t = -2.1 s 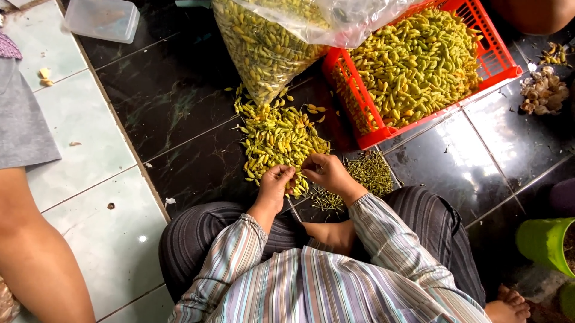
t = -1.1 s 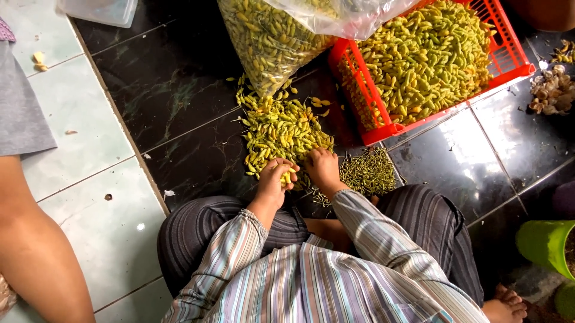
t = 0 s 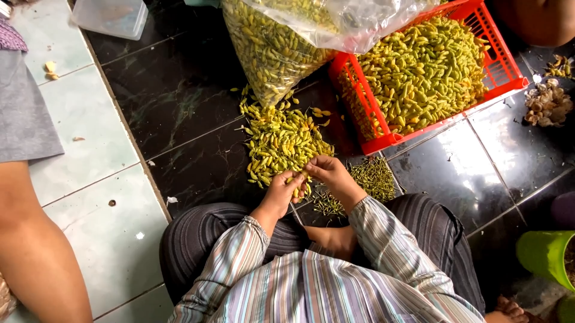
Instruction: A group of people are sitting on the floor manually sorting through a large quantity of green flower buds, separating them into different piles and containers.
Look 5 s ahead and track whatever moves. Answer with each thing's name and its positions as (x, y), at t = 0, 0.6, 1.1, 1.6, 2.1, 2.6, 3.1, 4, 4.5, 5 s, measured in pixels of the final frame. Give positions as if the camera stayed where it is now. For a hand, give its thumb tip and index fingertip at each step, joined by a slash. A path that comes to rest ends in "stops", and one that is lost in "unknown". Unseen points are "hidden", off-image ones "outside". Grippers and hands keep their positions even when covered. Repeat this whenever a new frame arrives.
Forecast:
handful of yellow-green buds: (295, 188) (293, 185) (283, 177) (289, 181) (295, 191) (293, 193) (296, 198) (405, 74) hidden hidden
left hand: (304, 173)/(303, 176) (296, 167)/(298, 172) (281, 158)/(283, 165) (295, 163)/(295, 169) (303, 175)/(301, 178) (303, 180)/(298, 186) (303, 186)/(304, 190) (419, 69)/(411, 81) (374, 88)/(369, 91) (247, 137)/(248, 139)
right hand: (303, 166)/(306, 170) (317, 162)/(320, 161) (296, 170)/(304, 170) (306, 171)/(306, 165) (313, 179)/(314, 177) (317, 189)/(316, 191) (319, 191)/(321, 191) (324, 186)/(323, 181) (333, 172)/(331, 169) (324, 158)/(326, 156)

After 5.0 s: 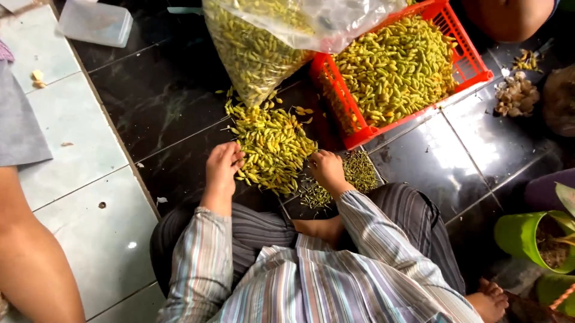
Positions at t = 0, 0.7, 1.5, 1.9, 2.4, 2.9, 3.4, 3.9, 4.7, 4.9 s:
left hand: (235, 145)/(235, 147) (274, 165)/(269, 160) (278, 172)/(279, 177) (265, 166)/(269, 166) (284, 187)/(282, 189) (264, 162)/(271, 158) (252, 151)/(263, 157) (258, 150)/(265, 157) (261, 151)/(267, 161) (263, 153)/(267, 162)
right hand: (311, 163)/(313, 161) (297, 166)/(297, 159) (303, 173)/(305, 168) (291, 157)/(297, 155) (285, 191)/(286, 188) (296, 167)/(295, 161) (294, 163)/(296, 159) (294, 168)/(298, 159) (281, 177)/(279, 176) (282, 177)/(282, 177)

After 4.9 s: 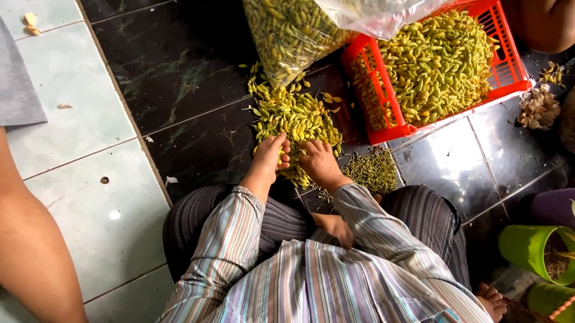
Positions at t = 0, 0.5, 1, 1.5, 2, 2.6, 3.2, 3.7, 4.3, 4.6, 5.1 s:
handful of yellow-green buds: (281, 156) (293, 168) (293, 165) (290, 165) (295, 173) (293, 170) (287, 164) (291, 170) stops
left hand: (285, 133)/(287, 143) (304, 158)/(300, 161) (302, 154)/(298, 157) (298, 150)/(298, 151) (303, 162)/(301, 163) (301, 160)/(298, 162) (292, 153)/(294, 149) (300, 159)/(299, 159) (301, 161)/(299, 161) (296, 154)/(297, 151) (300, 154)/(296, 155)
right hand: (301, 160)/(301, 160) (309, 164)/(311, 160) (326, 158)/(329, 156) (313, 177)/(317, 172) (306, 171)/(306, 164) (310, 163)/(311, 163) (310, 176)/(314, 170) (309, 168)/(310, 164) (312, 162)/(315, 161) (317, 167)/(318, 158) (312, 166)/(313, 163)

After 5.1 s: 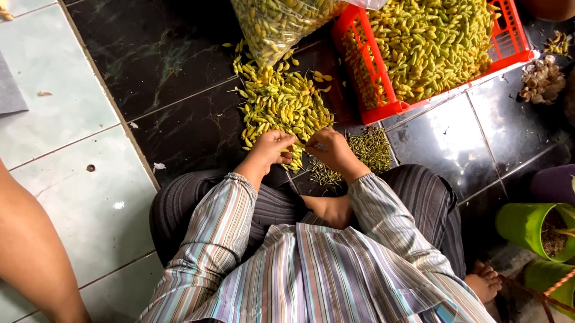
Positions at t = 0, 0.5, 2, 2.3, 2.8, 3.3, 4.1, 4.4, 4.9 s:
handful of yellow-green buds: (286, 153) (286, 155) (274, 140) (270, 138) (286, 156) (286, 151) (223, 123) (249, 129) (277, 140)
left hand: (294, 138)/(291, 139) (295, 141)/(291, 143) (276, 128)/(275, 127) (271, 123)/(269, 122) (301, 144)/(298, 141) (296, 133)/(296, 138) (214, 103)/(224, 105) (228, 106)/(254, 114) (272, 120)/(281, 121)
right hand: (307, 150)/(308, 147) (308, 149)/(312, 148) (312, 152)/(313, 146) (303, 149)/(307, 146) (301, 138)/(304, 141) (320, 131)/(322, 130) (246, 158)/(244, 156) (287, 139)/(288, 131) (317, 145)/(322, 141)

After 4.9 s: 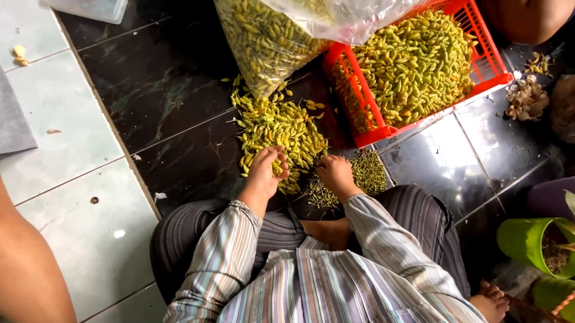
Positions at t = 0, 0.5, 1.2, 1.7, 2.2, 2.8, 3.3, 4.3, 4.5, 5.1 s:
handful of yellow-green buds: (278, 166) (279, 170) (286, 176) (285, 176) (290, 177) (283, 175) (288, 181) (282, 171) (286, 180) (287, 177)
left hand: (272, 147)/(281, 148) (279, 151)/(286, 152) (293, 157)/(292, 163) (294, 161)/(293, 161) (298, 167)/(296, 166) (289, 158)/(289, 161) (297, 165)/(295, 164) (287, 158)/(285, 157) (296, 169)/(296, 166) (294, 164)/(294, 165)
right hand: (317, 169)/(321, 165) (311, 167)/(317, 164) (300, 166)/(303, 164) (302, 165)/(302, 168) (307, 169)/(310, 169) (309, 168)/(311, 163) (300, 170)/(302, 162) (308, 178)/(305, 175) (309, 172)/(310, 170) (310, 174)/(310, 169)

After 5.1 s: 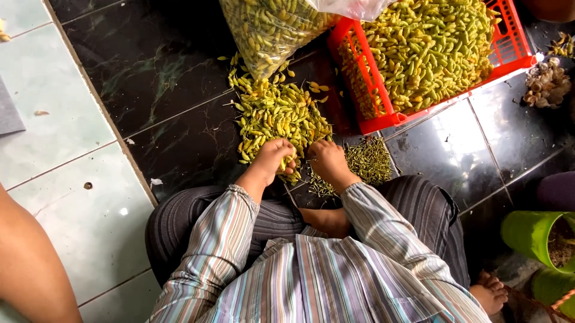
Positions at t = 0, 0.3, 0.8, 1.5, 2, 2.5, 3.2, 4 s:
right hand: (311, 159)/(311, 154) (300, 155)/(304, 148) (294, 152)/(298, 149) (297, 146)/(300, 149) (297, 152)/(299, 153) (314, 151)/(316, 149) (307, 155)/(308, 149) (326, 155)/(328, 147)

